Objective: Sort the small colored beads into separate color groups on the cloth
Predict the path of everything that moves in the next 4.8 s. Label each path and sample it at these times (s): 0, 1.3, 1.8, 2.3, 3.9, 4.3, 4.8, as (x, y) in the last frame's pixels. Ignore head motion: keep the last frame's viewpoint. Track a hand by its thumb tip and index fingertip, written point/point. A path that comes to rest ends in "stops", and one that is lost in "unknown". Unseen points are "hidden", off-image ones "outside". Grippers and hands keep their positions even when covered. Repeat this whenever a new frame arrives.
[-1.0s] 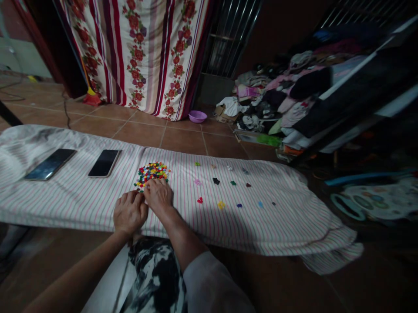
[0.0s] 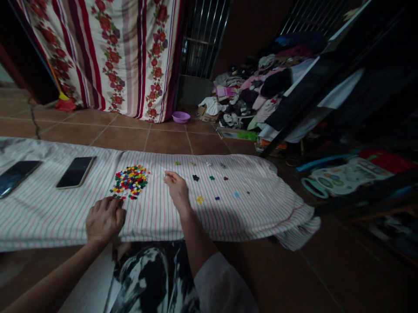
small gray bead: (166, 175) (229, 167) (228, 167) hidden hidden hidden hidden
small gray bead: hidden hidden hidden hidden hidden (117, 179) (135, 181)
left hand: (119, 207)/(120, 202) (120, 208)/(121, 202) (121, 207)/(122, 201) (120, 207)/(121, 202) (115, 185)/(116, 186) (117, 182)/(119, 183) unknown
right hand: (165, 178)/(163, 173) (232, 170)/(229, 167) (230, 171)/(227, 168) unknown

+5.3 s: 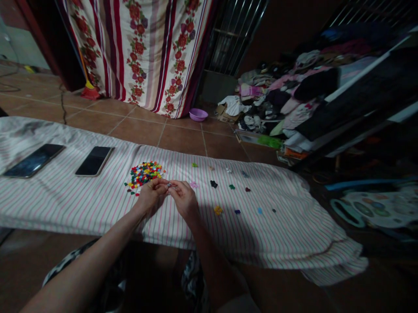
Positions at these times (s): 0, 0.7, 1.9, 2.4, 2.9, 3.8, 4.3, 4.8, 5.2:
small gray bead: (168, 184) (171, 186) (253, 175) (248, 175) (247, 174) hidden hidden hidden hidden
left hand: (172, 185)/(168, 184) (171, 188)/(169, 183) (172, 193)/(174, 195) (172, 193)/(174, 194) (172, 193)/(174, 195) (157, 195)/(162, 196) (142, 183)/(149, 182) (138, 185)/(144, 177) (133, 187)/(143, 185)
right hand: (171, 188)/(168, 183) (173, 190)/(169, 188) (255, 175)/(251, 174) (250, 176)/(245, 173) (247, 174)/(243, 170) (168, 183)/(161, 179) (158, 181)/(152, 178) (157, 183)/(147, 174) (160, 188)/(148, 185)

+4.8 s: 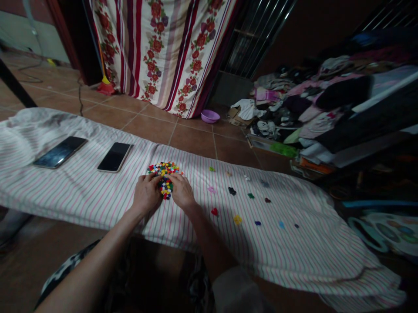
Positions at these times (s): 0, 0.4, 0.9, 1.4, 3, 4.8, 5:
small dark gray bead: hidden hidden hidden (165, 177) (193, 179) (282, 219) (278, 222)
right hand: (174, 185)/(164, 175) (177, 190)/(165, 186) (174, 189)/(162, 185) (168, 181)/(160, 177) (198, 184)/(191, 179) (287, 225)/(284, 219) (280, 229)/(275, 223)

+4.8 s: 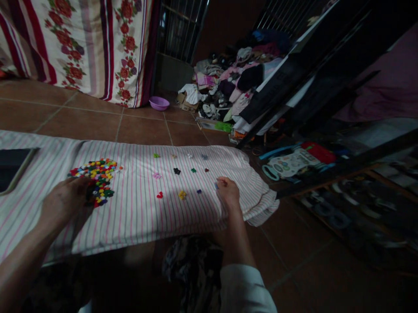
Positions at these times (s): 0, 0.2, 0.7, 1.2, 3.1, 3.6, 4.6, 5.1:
small dark gray bead: (217, 180) (215, 184) (208, 183) (219, 179) (219, 183) hidden hidden hidden
right hand: (220, 183)/(219, 179) (217, 188)/(214, 185) (212, 189)/(207, 185) (221, 182)/(219, 180) (222, 186)/(217, 182) (200, 167)/(198, 163) (105, 190)/(101, 190) (100, 191)/(99, 194)

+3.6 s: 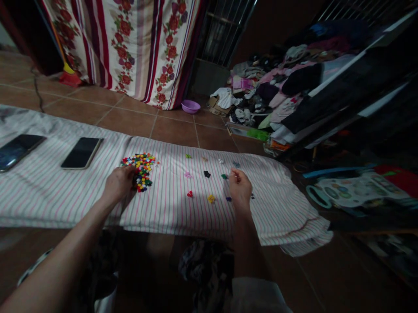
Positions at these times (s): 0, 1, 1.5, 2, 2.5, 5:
small dark gray bead: hidden hidden (141, 180) (140, 178) (148, 173) (254, 196)
right hand: (233, 175)/(231, 170) (146, 180)/(142, 180) (142, 180)/(140, 183) (142, 181)/(139, 180) (145, 177)/(147, 175) (258, 199)/(253, 195)

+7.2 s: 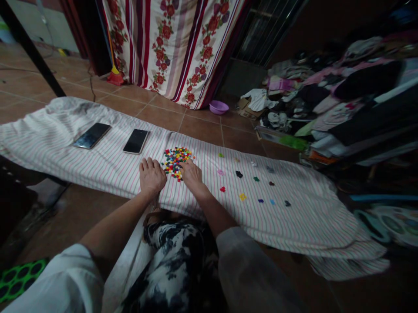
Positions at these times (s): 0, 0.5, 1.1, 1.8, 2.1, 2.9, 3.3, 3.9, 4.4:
small dark gray bead: hidden (180, 166) (202, 181) (289, 206) (290, 204) (281, 202) (285, 202) hidden hidden
right hand: (181, 169)/(177, 167) (182, 168)/(178, 167) (203, 185)/(201, 181) (289, 211)/(286, 207) (293, 208)/(288, 203) (284, 205)/(277, 201) (288, 208)/(280, 200) (235, 188)/(229, 181) (183, 179)/(180, 175)

